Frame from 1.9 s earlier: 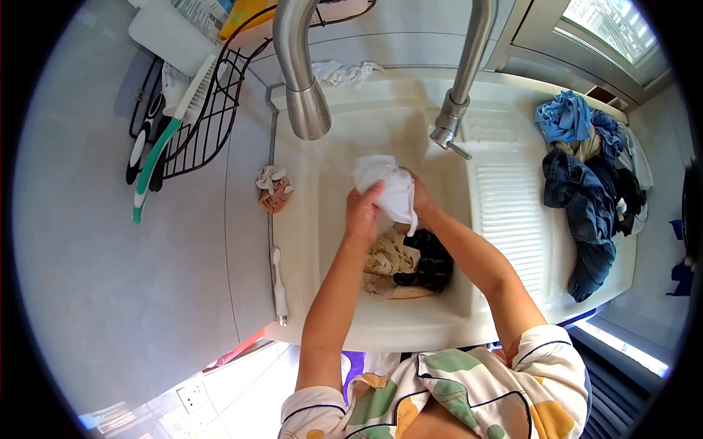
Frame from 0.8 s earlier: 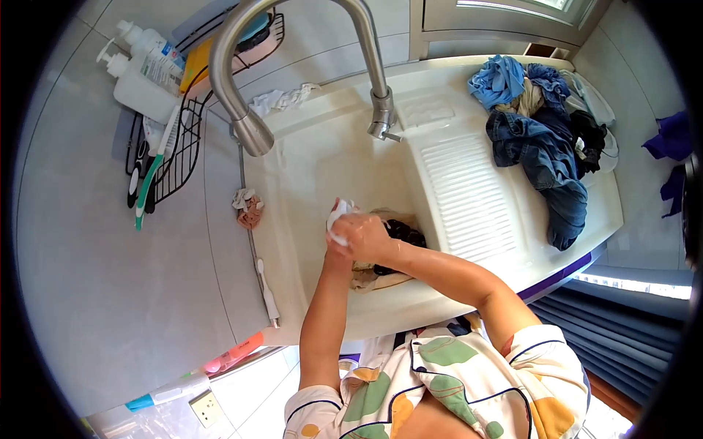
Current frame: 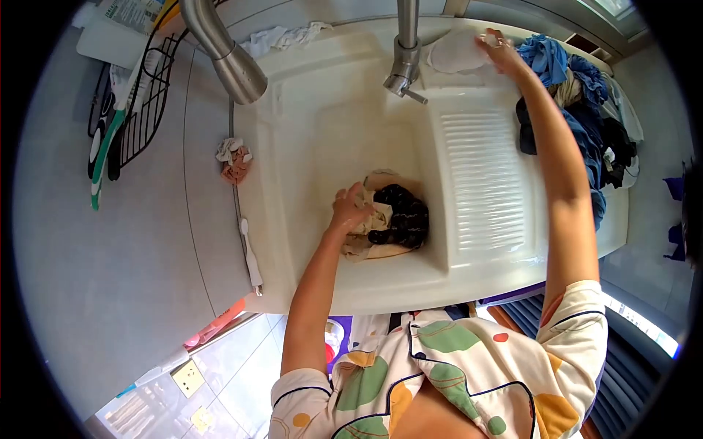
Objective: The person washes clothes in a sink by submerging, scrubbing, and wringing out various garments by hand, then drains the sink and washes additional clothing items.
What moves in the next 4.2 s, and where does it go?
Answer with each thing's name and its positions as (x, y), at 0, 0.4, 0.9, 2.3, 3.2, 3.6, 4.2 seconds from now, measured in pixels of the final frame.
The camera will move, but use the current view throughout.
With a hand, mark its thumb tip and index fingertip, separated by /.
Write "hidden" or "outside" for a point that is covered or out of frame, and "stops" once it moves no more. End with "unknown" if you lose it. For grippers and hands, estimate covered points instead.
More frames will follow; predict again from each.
pale yellow garment: (371, 215) (346, 208) (331, 158) (345, 169) (343, 167) (316, 210) (498, 81)
left hand: (367, 206)/(356, 187) (344, 198)/(341, 190) (335, 182)/(325, 173) (321, 182)/(331, 184) (317, 187)/(323, 188) (318, 178)/(332, 178) (396, 204)/(386, 195)
right hand: (482, 38)/(485, 30) (414, 169)/(408, 152) (371, 148)/(372, 139) (356, 169)/(351, 154) (365, 171)/(366, 156) (314, 236)/(310, 221) (504, 76)/(508, 76)

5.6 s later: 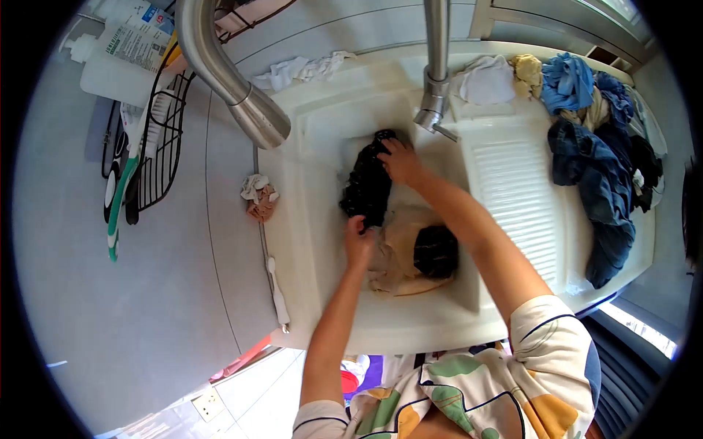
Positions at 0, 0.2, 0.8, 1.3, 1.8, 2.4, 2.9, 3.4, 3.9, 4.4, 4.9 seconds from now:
black patterned underwear: (369, 181) (364, 196) (359, 215) (355, 198) (390, 205) (341, 230) (378, 204) (355, 223) (372, 197) (369, 209) (368, 230)
left hand: (365, 227)/(360, 219) (377, 244)/(367, 220) (343, 216)/(351, 211) (328, 209)/(342, 199) (374, 240)/(359, 237) (352, 226)/(364, 223) (378, 237)/(359, 218) (339, 216)/(353, 203) (338, 225)/(346, 220) (337, 223)/(344, 222) (347, 221)/(353, 215)
right hand: (386, 171)/(382, 163) (380, 198)/(375, 187) (357, 216)/(361, 201) (364, 167)/(361, 159) (418, 201)/(410, 185) (341, 256)/(340, 244) (375, 204)/(367, 181) (347, 249)/(335, 232) (376, 176)/(375, 157) (368, 200)/(372, 185) (372, 203)/(379, 193)

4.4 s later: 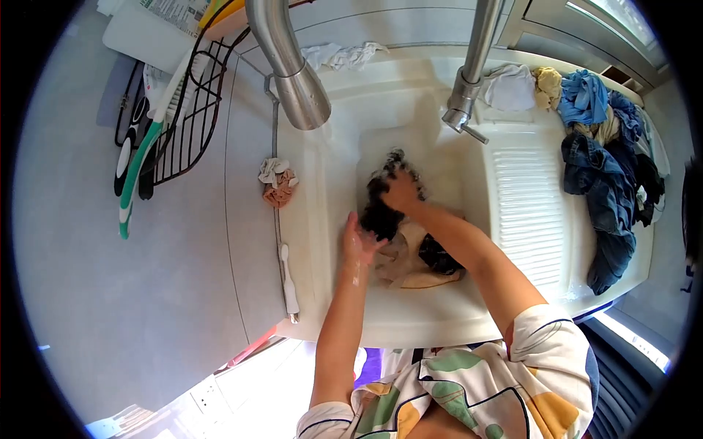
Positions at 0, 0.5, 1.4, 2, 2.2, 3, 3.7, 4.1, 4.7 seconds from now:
black patterned underwear: (384, 202) (388, 223) (460, 225) (496, 86) stops
black patterned underwear: (439, 255) (439, 255) (439, 255) (437, 228) (422, 197) (374, 183) (391, 198) (368, 224) (388, 189)
left hand: (354, 213)/(359, 214) (370, 212)/(374, 206) (430, 218)/(437, 219) (421, 226)/(421, 224) (398, 195)/(408, 187) (353, 200)/(347, 194) (382, 228)/(378, 218) (351, 214)/(361, 200) (394, 224)/(373, 206)
right hand: (383, 193)/(388, 179) (395, 195)/(401, 186) (463, 220)/(469, 209) (506, 109)/(523, 94) (458, 189)/(453, 183) (427, 162)/(407, 151) (395, 191)/(396, 169) (350, 272)/(348, 258) (393, 197)/(394, 167)

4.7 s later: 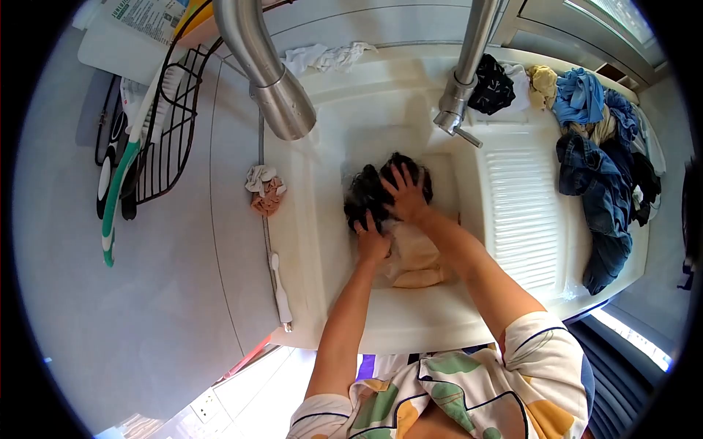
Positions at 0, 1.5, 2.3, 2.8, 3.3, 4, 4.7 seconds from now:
black patterned underwear: (379, 192) (382, 194) (394, 236) (413, 248) (497, 206) (540, 89) (540, 89)
beige padded bra: (415, 256) (415, 256) (415, 256) (415, 256) (415, 256) (406, 250) (392, 240)
left hand: (386, 228)/(364, 210) (382, 229)/(365, 213) (377, 224)/(362, 213) (391, 223)/(412, 223) (437, 213)/(436, 205) (400, 239)/(404, 237) (363, 226)/(373, 217)
right hand: (384, 200)/(385, 170) (392, 187)/(399, 161) (417, 223)/(412, 216) (410, 269)/(420, 255) (523, 184)/(512, 180) (451, 211)/(451, 199) (382, 238)/(382, 213)

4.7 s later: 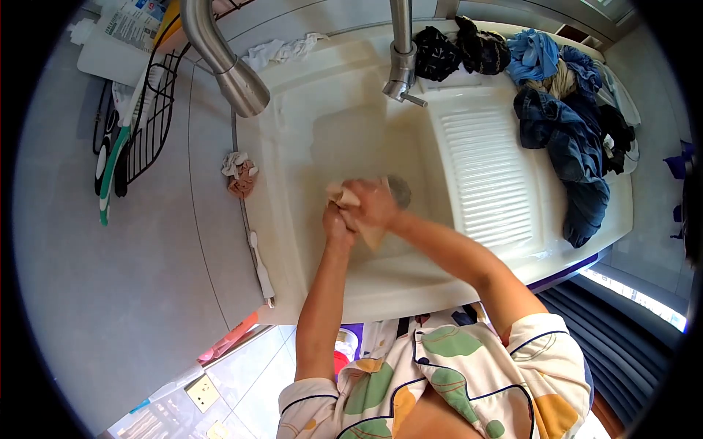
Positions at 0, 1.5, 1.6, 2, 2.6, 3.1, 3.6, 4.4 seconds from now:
beige padded bra: (360, 209) (382, 180) (383, 181) (372, 204) (339, 220) (490, 81) (435, 42) (435, 42)
light blue garment: (533, 56) (533, 56) (533, 56) (533, 56) (533, 56) (533, 56) (533, 56) (606, 51)
tan garment: (559, 81) (559, 81) (559, 81) (559, 81) (559, 81) (559, 81) (559, 81) (593, 93)
left hand: (331, 196)/(340, 188) (348, 175)/(358, 167) (357, 171)/(367, 158) (344, 201)/(347, 181) (343, 195)/(358, 187) (375, 215)/(379, 215) (369, 241)/(370, 238) (361, 254)/(363, 250)
right hand: (349, 206)/(347, 182) (399, 163)/(380, 157) (405, 173)/(385, 172) (440, 158)/(399, 160) (350, 257)/(343, 242) (494, 67)/(490, 51) (459, 17)/outside (636, 79)/(629, 68)

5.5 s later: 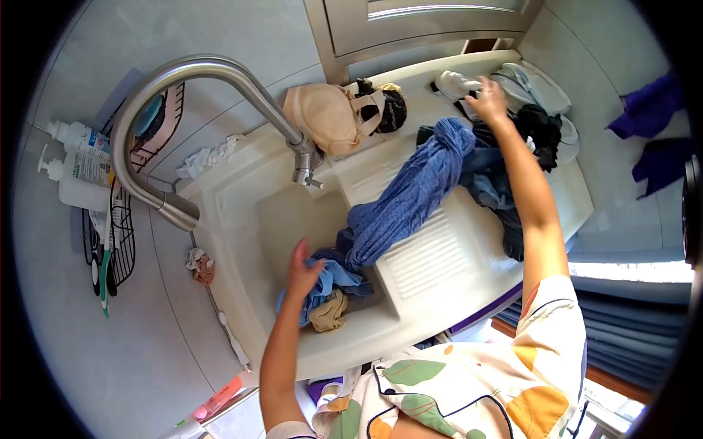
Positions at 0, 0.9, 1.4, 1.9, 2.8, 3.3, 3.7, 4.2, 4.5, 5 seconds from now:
light blue garment: (324, 282) (282, 294) stops
blue patterned garment: (406, 198) (326, 291) (328, 301) stops
white garment with black trim: (458, 87) (354, 172) (283, 240) (296, 225) (168, 230) (269, 287) (290, 286) (302, 263) (301, 279) (280, 266)
left hand: (325, 263)/(304, 240) (331, 273)/(321, 255) (286, 268)/(284, 263) (286, 243)/(278, 225) (51, 241)/(73, 227) (213, 223)/(222, 230) (286, 259)/(290, 266) (277, 294)/(276, 295) (309, 263)/(299, 247) (254, 249)/(268, 254)
right hand: (468, 96)/(480, 78) (413, 101)/(419, 84) (304, 222)/(300, 211) (333, 235)/(329, 230) (286, 266)/(288, 237) (297, 232)/(292, 231) (297, 268)/(297, 273) (365, 205)/(332, 203) (318, 244)/(295, 248) (318, 242)/(323, 222)

